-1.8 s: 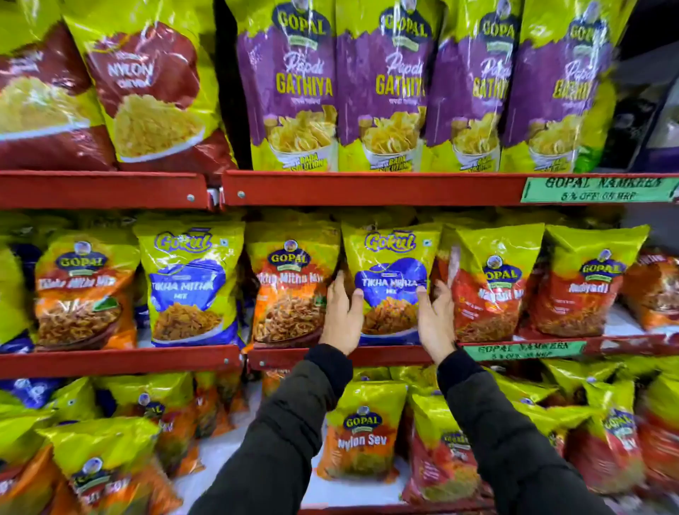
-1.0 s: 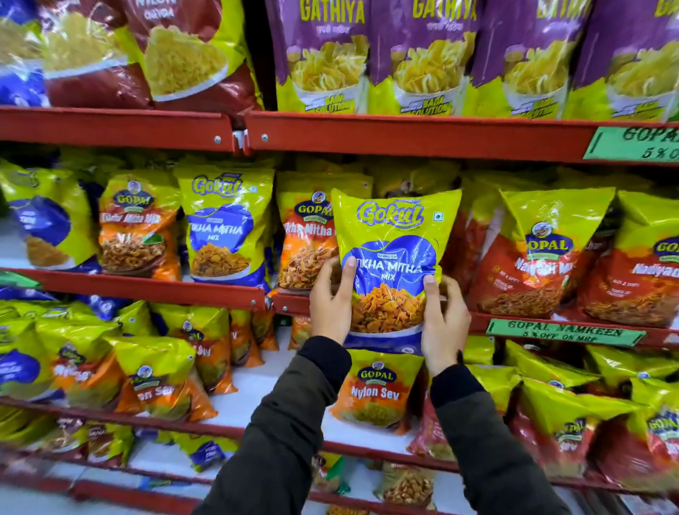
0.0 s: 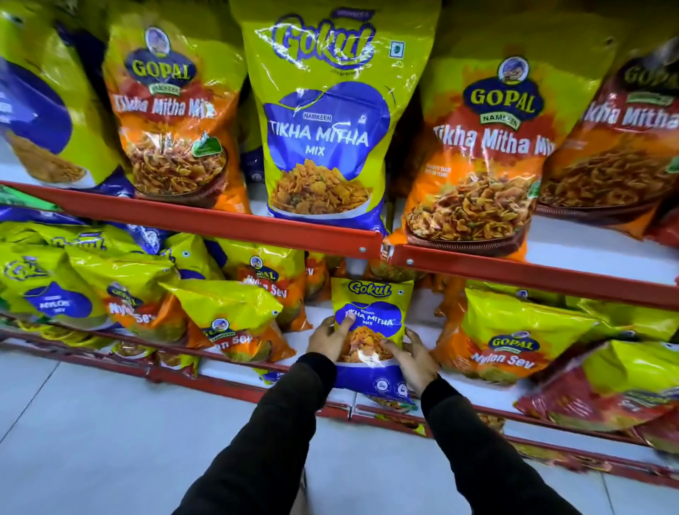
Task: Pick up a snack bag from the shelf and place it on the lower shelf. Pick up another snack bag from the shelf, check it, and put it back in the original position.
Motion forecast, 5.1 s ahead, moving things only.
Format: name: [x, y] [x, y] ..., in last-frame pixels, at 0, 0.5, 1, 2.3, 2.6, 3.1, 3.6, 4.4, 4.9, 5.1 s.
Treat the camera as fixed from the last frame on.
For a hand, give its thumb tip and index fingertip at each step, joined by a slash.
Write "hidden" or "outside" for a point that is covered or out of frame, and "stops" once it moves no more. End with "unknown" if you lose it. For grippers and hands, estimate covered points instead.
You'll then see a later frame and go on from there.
yellow and orange Gopal Tikha Mitha Mix bag: [175, 111] [175, 111] [175, 111] [173, 184] [367, 271] [559, 389] [661, 347] [640, 179] [637, 170] [637, 170]
left hand: [352, 315]/[347, 324] [334, 304]/[336, 293] [197, 131]/[191, 99] outside [163, 177]/[154, 142] [432, 309]/[434, 303] [600, 241]/[626, 250] [626, 81]/[645, 63] [590, 209]/[597, 164] [465, 285]/[474, 255]
right hand: [382, 343]/[395, 331] [378, 314]/[386, 286] [240, 136]/[253, 94] [267, 52]/[253, 85] [574, 201]/[556, 212] outside outside outside outside [544, 293]/[543, 270]

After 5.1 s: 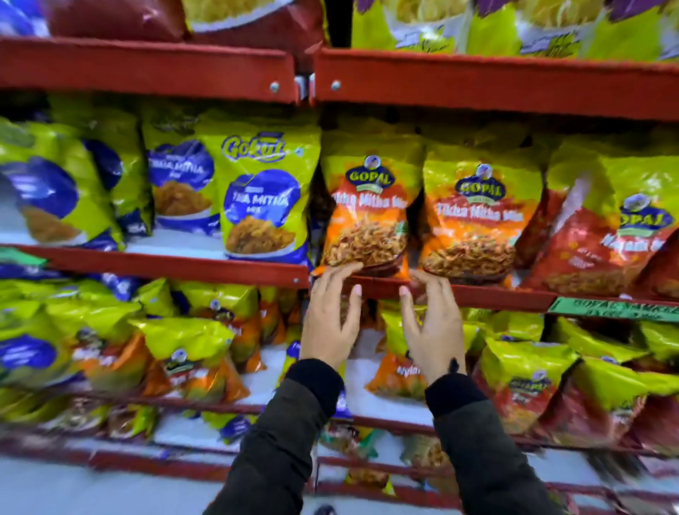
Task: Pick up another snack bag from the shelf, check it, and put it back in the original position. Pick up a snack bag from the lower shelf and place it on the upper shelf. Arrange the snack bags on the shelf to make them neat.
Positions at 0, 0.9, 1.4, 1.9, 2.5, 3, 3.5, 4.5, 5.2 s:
yellow and blue Gokul Tikha Mitha Mix bag: [294, 362] [316, 367] [263, 370] [125, 181] [146, 184] [154, 185] [158, 186] [166, 186] [166, 186]
left hand: [355, 285]/[360, 266] [296, 347]/[298, 352] [240, 343]/[242, 336] [87, 176]/[88, 158] [111, 152]/[125, 147] [102, 122]/[113, 144] [159, 161]/[147, 123] [401, 168]/[401, 141] [443, 169]/[433, 181]
right hand: [407, 288]/[409, 276] [333, 355]/[347, 358] [286, 357]/[295, 347] [164, 187]/[176, 171] [182, 170]/[184, 157] [206, 125]/[206, 136] [189, 146]/[207, 126] [457, 169]/[476, 169] [531, 202]/[532, 182]

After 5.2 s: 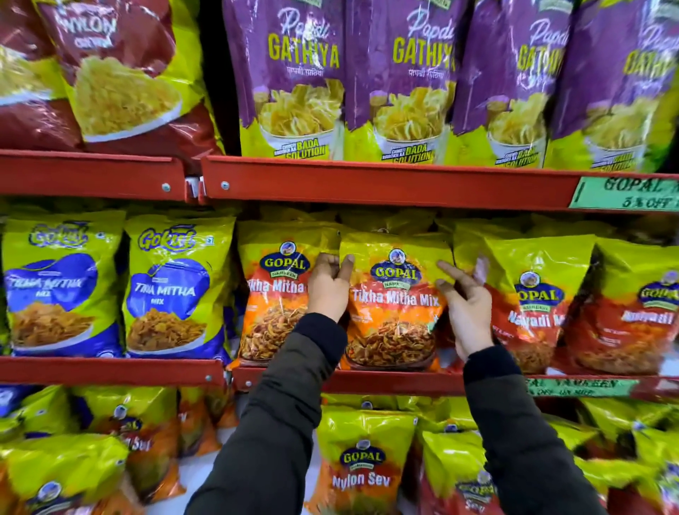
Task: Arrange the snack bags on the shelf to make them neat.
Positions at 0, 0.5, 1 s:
left hand: [350, 256]/[342, 267] [348, 257]/[339, 261] [392, 309]/[380, 271]
right hand: [437, 283]/[435, 265] [432, 280]/[431, 258] [410, 304]/[422, 273]

